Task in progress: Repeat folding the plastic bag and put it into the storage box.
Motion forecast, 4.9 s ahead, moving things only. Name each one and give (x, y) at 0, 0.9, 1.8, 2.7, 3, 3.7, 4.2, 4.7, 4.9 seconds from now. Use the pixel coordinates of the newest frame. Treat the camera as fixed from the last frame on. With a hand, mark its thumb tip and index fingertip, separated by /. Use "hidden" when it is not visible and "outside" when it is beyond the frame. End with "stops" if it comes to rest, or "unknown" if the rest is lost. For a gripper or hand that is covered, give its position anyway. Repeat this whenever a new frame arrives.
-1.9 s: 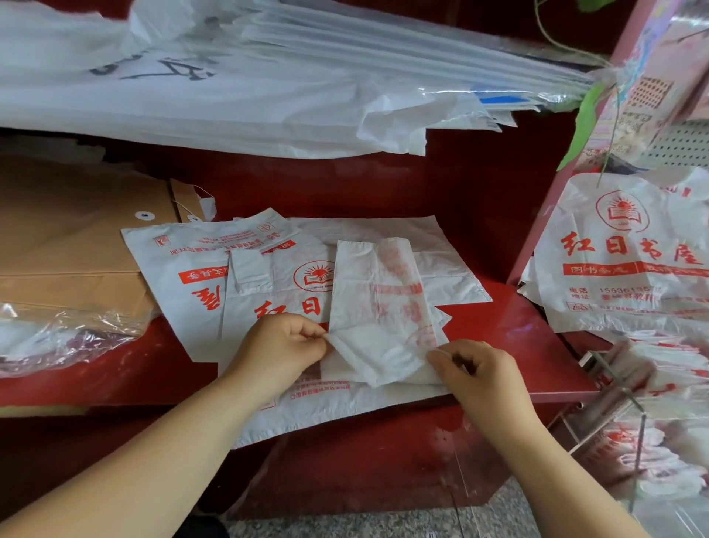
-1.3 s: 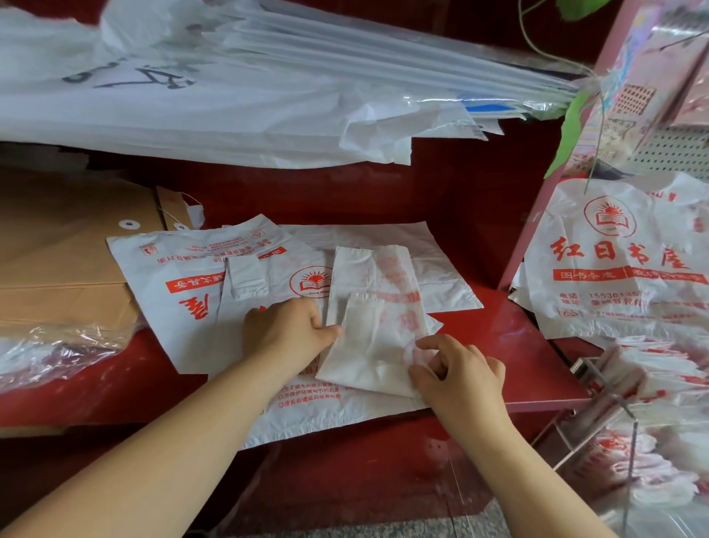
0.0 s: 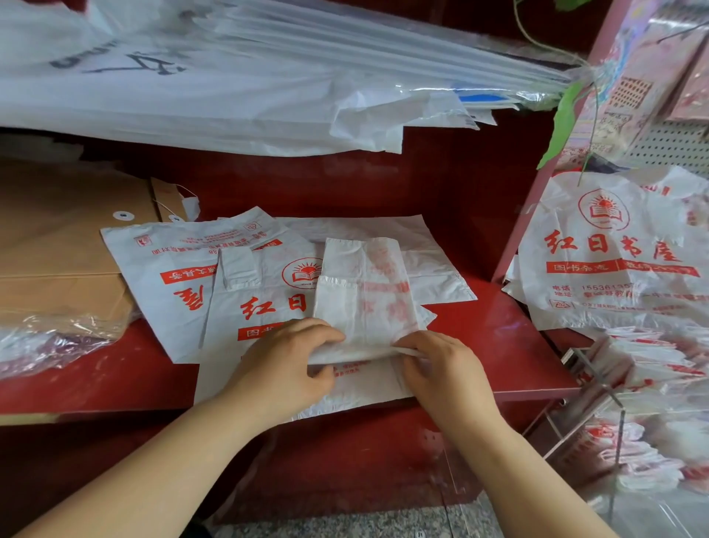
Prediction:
white plastic bag with red print: (363, 302) (369, 333) (366, 329) (367, 335) (362, 334) (369, 345) (373, 342) (385, 366) (400, 353)
left hand: (335, 351)/(351, 320) (327, 342)/(321, 328) (345, 403)/(366, 321) (325, 329)/(316, 293) (333, 330)/(325, 329) (343, 358)/(344, 324) (337, 319)/(342, 296) (403, 378)/(378, 346) (398, 366)/(389, 348)
right hand: (400, 362)/(389, 354) (418, 347)/(418, 336) (392, 377)/(385, 338) (419, 321)/(428, 301) (414, 319)/(417, 293) (408, 360)/(409, 347) (413, 341)/(400, 325) (390, 384)/(393, 354) (417, 359)/(426, 370)

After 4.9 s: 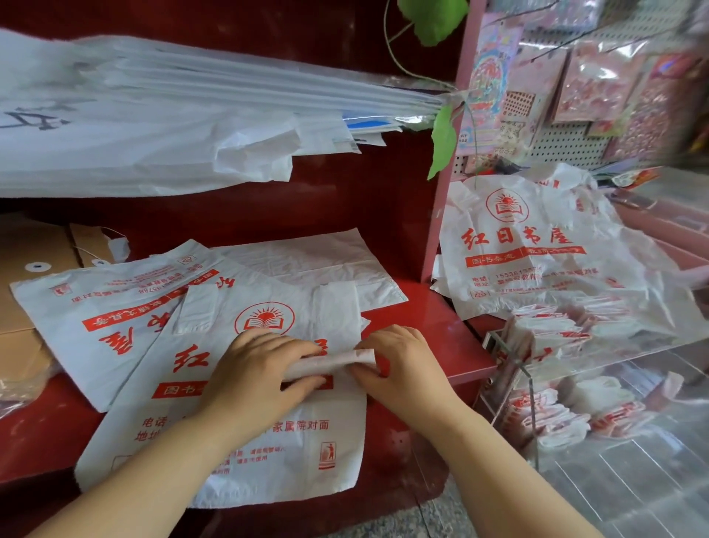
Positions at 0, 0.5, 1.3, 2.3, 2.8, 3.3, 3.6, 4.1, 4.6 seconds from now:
white plastic bag with red print: (332, 362) (426, 293) (645, 385) (688, 392) (686, 402) hidden hidden hidden hidden
white plastic bag with red print: (216, 383) (216, 383) (216, 383) (216, 383) (216, 383) (216, 383) (216, 383) (242, 356) (244, 346)
left hand: (327, 373)/(323, 358) (434, 284)/(437, 287) (635, 352)/(626, 358) (687, 389)/(681, 373) (696, 410)/(677, 357) (528, 488)/(529, 461) (261, 436)/(268, 424) (221, 388)/(229, 386) (242, 492)/(265, 427)
right hand: (348, 364)/(360, 373) (432, 339)/(440, 299) outside/(689, 364) (693, 407)/(681, 377) outside/(699, 380) (591, 374)/(569, 369) (355, 395)/(340, 390) (306, 396)/(303, 385) (285, 431)/(276, 372)

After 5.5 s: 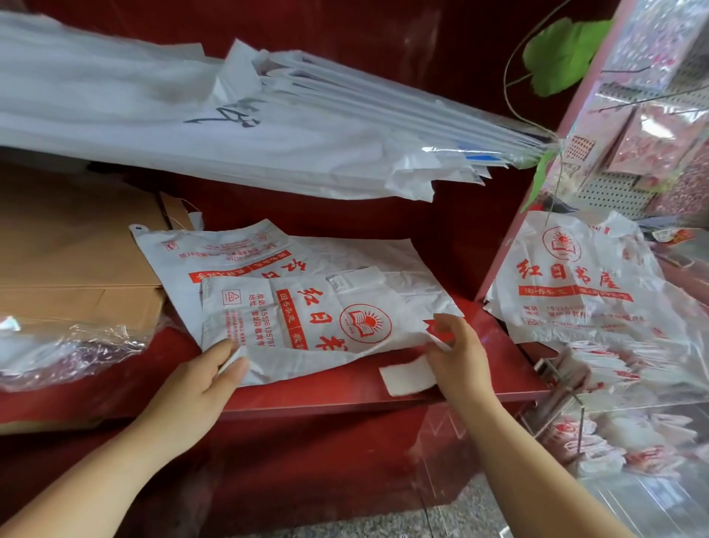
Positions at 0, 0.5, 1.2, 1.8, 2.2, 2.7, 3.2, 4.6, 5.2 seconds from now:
white plastic bag with red print: (316, 324) (309, 339) (309, 343) (323, 349) (325, 341) (349, 360) (332, 348) (338, 349) (338, 350)
left hand: (248, 354)/(258, 364) (235, 398)/(247, 393) (247, 377)/(239, 383) (260, 388)/(254, 399) (275, 378)/(231, 392) (249, 368)/(256, 368) (231, 333)/(202, 357) (289, 359)/(278, 308) (283, 366)/(282, 309)
right hand: (431, 342)/(431, 310) (503, 369)/(475, 340) (329, 280)/(336, 268) (368, 305)/(368, 291) (370, 413)/(349, 355) (397, 357)/(415, 365) (367, 313)/(370, 319) (397, 334)/(407, 311) (342, 319)/(347, 297)

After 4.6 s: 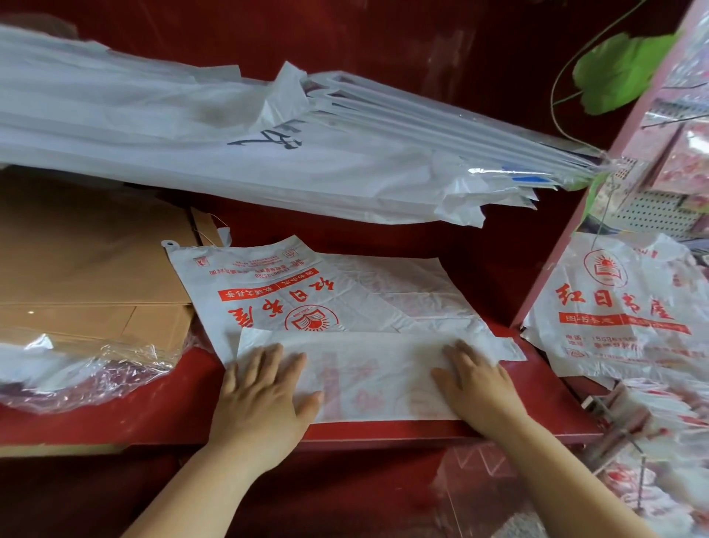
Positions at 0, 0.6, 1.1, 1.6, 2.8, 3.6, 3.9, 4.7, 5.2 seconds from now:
white plastic bag with red print: (366, 375) (365, 375) (380, 388) (383, 380) (374, 364) (365, 363) (370, 365) (353, 365) (358, 368)
left hand: (321, 390)/(306, 331) (316, 398)/(311, 332) (306, 392)/(299, 358) (360, 436)/(357, 426) (353, 462)/(368, 441) (327, 409)/(334, 414) (354, 434)/(337, 427) (318, 386)/(326, 376) (352, 415)/(332, 369)
right hand: (430, 362)/(440, 337) (371, 343)/(376, 319) (389, 351)/(397, 355) (423, 374)/(428, 345) (413, 384)/(448, 429) (403, 414)/(391, 406) (404, 447)/(396, 408) (407, 368)/(402, 367) (409, 388)/(406, 370)

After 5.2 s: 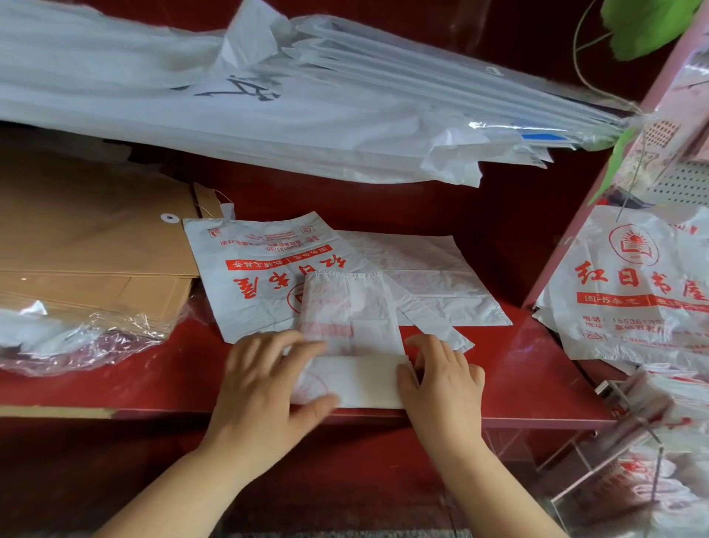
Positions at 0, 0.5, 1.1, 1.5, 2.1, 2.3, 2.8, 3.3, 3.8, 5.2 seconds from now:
white plastic bag with red print: (350, 344) (352, 354) (358, 357) (364, 361) (376, 380) (367, 374) (383, 378) (370, 385) (415, 419) outside
left hand: (339, 390)/(322, 344) (304, 401)/(331, 382) (307, 362)/(298, 319) (348, 433)/(343, 372) (320, 381)/(328, 373) (309, 367)/(304, 325) (374, 385)/(369, 374) (327, 469)/(367, 387) (415, 399)/(369, 415) outside
right hand: (405, 366)/(403, 348) (380, 448)/(380, 392) (404, 361)/(410, 326) (377, 407)/(382, 379) (413, 386)/(416, 383) (413, 361)/(411, 347) (413, 359)/(406, 366) (380, 448)/(388, 379) (444, 435)/(447, 430) outside

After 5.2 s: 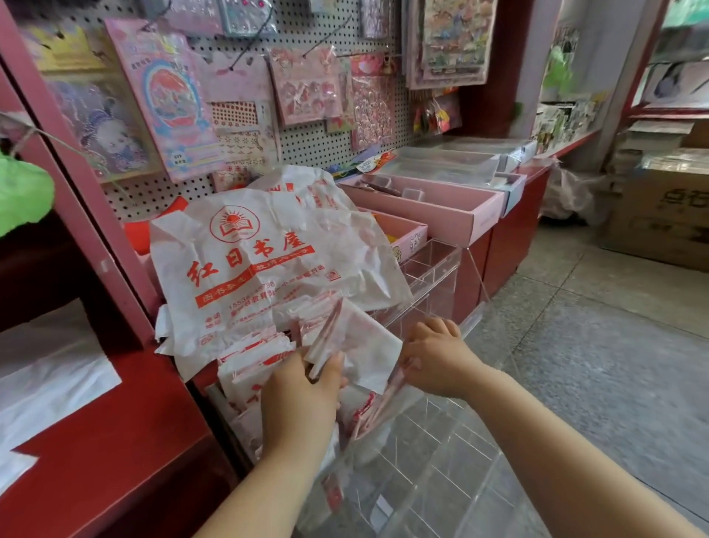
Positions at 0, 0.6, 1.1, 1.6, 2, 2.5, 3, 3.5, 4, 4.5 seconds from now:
white plastic bag with red print: (357, 346) (401, 355) (394, 375) hidden hidden hidden hidden hidden hidden hidden
white plastic bag with red print: (11, 468) (11, 468) (11, 468) (11, 468) outside outside outside outside outside outside
left hand: (336, 347)/(340, 359) (387, 348)/(378, 361) (381, 365)/(383, 348) outside outside outside unknown
right hand: (395, 360)/(386, 354) (432, 352)/(419, 337) (410, 360)/(396, 357) (253, 410)/(241, 419) outside outside outside outside outside outside

